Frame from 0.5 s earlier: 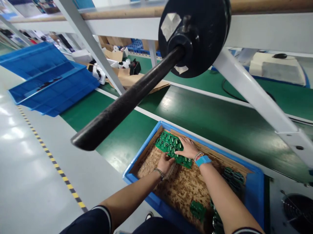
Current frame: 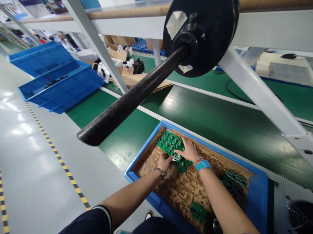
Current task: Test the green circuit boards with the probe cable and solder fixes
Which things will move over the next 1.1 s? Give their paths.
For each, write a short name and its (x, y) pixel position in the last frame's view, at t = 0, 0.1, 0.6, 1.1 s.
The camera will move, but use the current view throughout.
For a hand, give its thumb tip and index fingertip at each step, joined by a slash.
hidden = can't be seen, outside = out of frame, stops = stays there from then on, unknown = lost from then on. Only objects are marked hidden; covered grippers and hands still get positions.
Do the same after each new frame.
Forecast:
small green circuit board: (177, 158) (178, 159) (179, 160) (185, 161)
left hand: (172, 153)/(172, 152) (173, 153)/(173, 152) (176, 157)/(175, 155) (186, 164)/(186, 164)
right hand: (176, 150)/(181, 138) (175, 150)/(180, 137) (178, 151)/(182, 138) (189, 154)/(189, 147)

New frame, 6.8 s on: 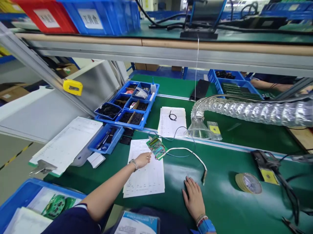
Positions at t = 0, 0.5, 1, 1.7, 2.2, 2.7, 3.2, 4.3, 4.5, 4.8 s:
green tester board with LCD: (157, 148) (159, 150) (162, 153) (162, 153) (159, 147) (162, 150) (175, 189) (171, 217) (176, 216) (177, 210)
blue USB cable: (180, 144) (185, 142) (185, 142) (185, 142) (185, 142) (183, 142) (190, 176) (205, 168) (207, 169) (201, 178)
white probe cable: (190, 151) (190, 151) (190, 151) (190, 151) (190, 151) (190, 151) (203, 186) (189, 202) (186, 209) outside
right hand: (183, 189)/(183, 180) (195, 208)/(191, 198) (199, 181)/(200, 169) (261, 216)/(253, 213) (213, 196)/(209, 195) (206, 203)/(203, 196) (222, 194)/(212, 188) (192, 184)/(190, 188) (192, 185)/(188, 189) (182, 202)/(179, 208)

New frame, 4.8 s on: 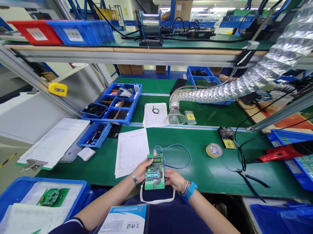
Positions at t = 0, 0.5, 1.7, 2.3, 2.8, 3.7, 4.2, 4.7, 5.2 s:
green tester board with LCD: (155, 172) (151, 172) (161, 175) (157, 161) (157, 164) (150, 167) (146, 165) (154, 167) (154, 165)
blue USB cable: (178, 153) (167, 153) (172, 159) (167, 144) (166, 147) (166, 157) (163, 156) (167, 151) (163, 148)
white probe cable: (159, 201) (166, 183) (168, 200) (168, 187) (164, 202) (175, 145) (174, 161) (169, 160) (169, 155)
left hand: (155, 160)/(155, 158) (153, 162)/(153, 158) (162, 160)/(165, 158) (153, 148)/(155, 143) (154, 151)/(156, 146) (151, 151)/(156, 150) (148, 150)/(152, 152) (152, 157)/(158, 153) (149, 157)/(154, 150)
right hand: (161, 170)/(160, 176) (178, 152)/(176, 147) (175, 163)/(170, 158) (174, 147)/(172, 153) (165, 157)/(159, 158) (184, 140)/(181, 138) (182, 146)/(178, 138) (164, 147)/(161, 150) (167, 147)/(167, 147)

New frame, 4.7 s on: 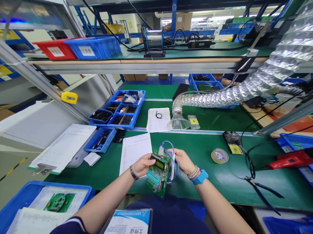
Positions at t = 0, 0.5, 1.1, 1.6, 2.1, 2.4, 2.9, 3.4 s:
green tester board with LCD: (158, 172) (159, 171) (145, 174) (142, 176) (127, 180) (118, 179) (117, 178) (122, 170)
blue USB cable: (171, 156) (166, 153) (148, 156) (146, 157) (131, 162) (123, 165) (124, 163) (129, 158)
white probe cable: (173, 166) (172, 160) (155, 162) (153, 165) (137, 170) (128, 169) (129, 167) (134, 161)
printed paper form: (135, 152) (135, 152) (135, 152) (135, 152) (135, 152) (135, 155) (137, 155) (156, 130)
left hand: (156, 162)/(163, 159) (154, 162)/(158, 156) (138, 166)/(142, 161) (136, 165)/(141, 161) (123, 173)/(126, 168) (114, 172)/(117, 169) (114, 173)/(117, 170) (121, 166)/(123, 163)
right hand: (168, 153)/(165, 156) (171, 152)/(171, 153) (153, 163)/(150, 167) (151, 174)/(149, 167) (152, 160)/(154, 160) (148, 148)/(151, 147) (146, 148)/(147, 145) (161, 118)/(162, 118)

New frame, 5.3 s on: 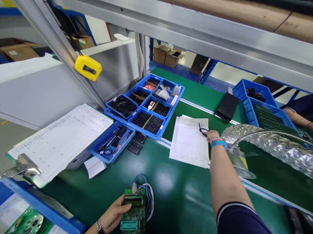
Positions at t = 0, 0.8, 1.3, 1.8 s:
green tester board with LCD: (134, 211) (132, 217) outside outside
blue USB cable: (145, 190) (146, 197) (136, 201) outside
white probe cable: (152, 201) (150, 205) (141, 215) outside
small coiled black cord: (203, 131) (192, 137) (192, 142) (192, 142)
left hand: (131, 206)/(136, 196) (132, 210)/(138, 196) (124, 226)/(130, 206) outside
right hand: (204, 130)/(206, 130) (189, 139)/(190, 135) unknown

